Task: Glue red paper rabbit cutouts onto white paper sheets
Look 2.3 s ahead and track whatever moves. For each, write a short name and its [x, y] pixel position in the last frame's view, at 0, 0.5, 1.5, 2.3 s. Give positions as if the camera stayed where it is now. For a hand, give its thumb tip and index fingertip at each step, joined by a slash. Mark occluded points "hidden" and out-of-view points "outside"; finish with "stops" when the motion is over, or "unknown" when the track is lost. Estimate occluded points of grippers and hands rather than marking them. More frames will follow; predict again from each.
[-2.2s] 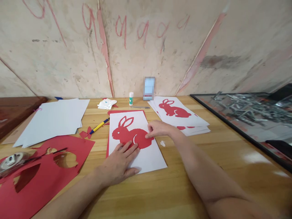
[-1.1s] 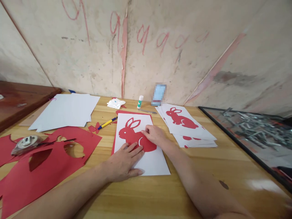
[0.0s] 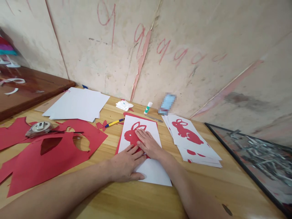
left hand: [145, 180]/[147, 157] [145, 179]/[147, 157] [124, 141]/[126, 129] unknown

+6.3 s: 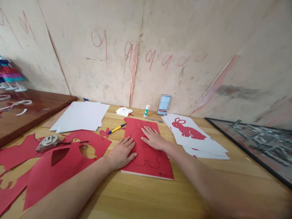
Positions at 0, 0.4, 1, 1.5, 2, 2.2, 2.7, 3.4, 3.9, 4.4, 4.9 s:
yellow and blue craft knife: [117, 129] [117, 129] [129, 112] [164, 121] [157, 123] stops
left hand: [136, 154]/[136, 143] [136, 154]/[136, 144] [136, 153]/[136, 143] [131, 145]/[127, 133] [128, 142]/[125, 130] [129, 142]/[126, 129] [128, 141]/[127, 131] [126, 142]/[128, 135] [126, 143]/[128, 136] [126, 144]/[128, 137] [125, 141]/[129, 139]
right hand: [140, 137]/[142, 128] [125, 127]/[126, 121] [128, 115]/[127, 114] [161, 120]/[159, 117] [154, 122]/[151, 117] [154, 122]/[151, 117] [153, 123]/[150, 118] [153, 124]/[150, 120] stops

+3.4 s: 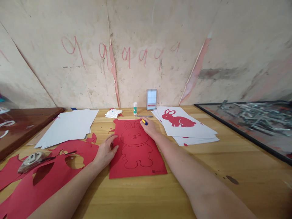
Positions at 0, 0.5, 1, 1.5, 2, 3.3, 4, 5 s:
yellow and blue craft knife: [144, 122] [144, 122] [144, 123] [144, 122] [144, 122] [146, 119] [131, 105] [133, 117]
left hand: [116, 145]/[118, 137] [116, 146]/[118, 139] [116, 147]/[118, 139] [115, 144]/[119, 141] [115, 143]/[119, 141] [127, 139]/[129, 137] [128, 140]/[128, 140] [128, 139]/[129, 138]
right hand: [141, 121]/[139, 118] [141, 122]/[139, 119] [141, 122]/[139, 119] [141, 122]/[139, 119] [141, 122]/[139, 119] [142, 118]/[141, 116] [126, 105]/[130, 108] [127, 120]/[129, 119]

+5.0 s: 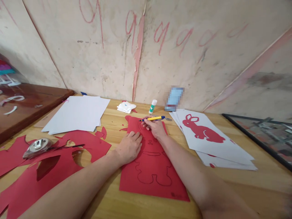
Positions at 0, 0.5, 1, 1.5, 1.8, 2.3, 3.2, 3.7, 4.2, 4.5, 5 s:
right hand: [144, 120]/[145, 119] [143, 122]/[145, 124] [143, 126]/[144, 127] stops

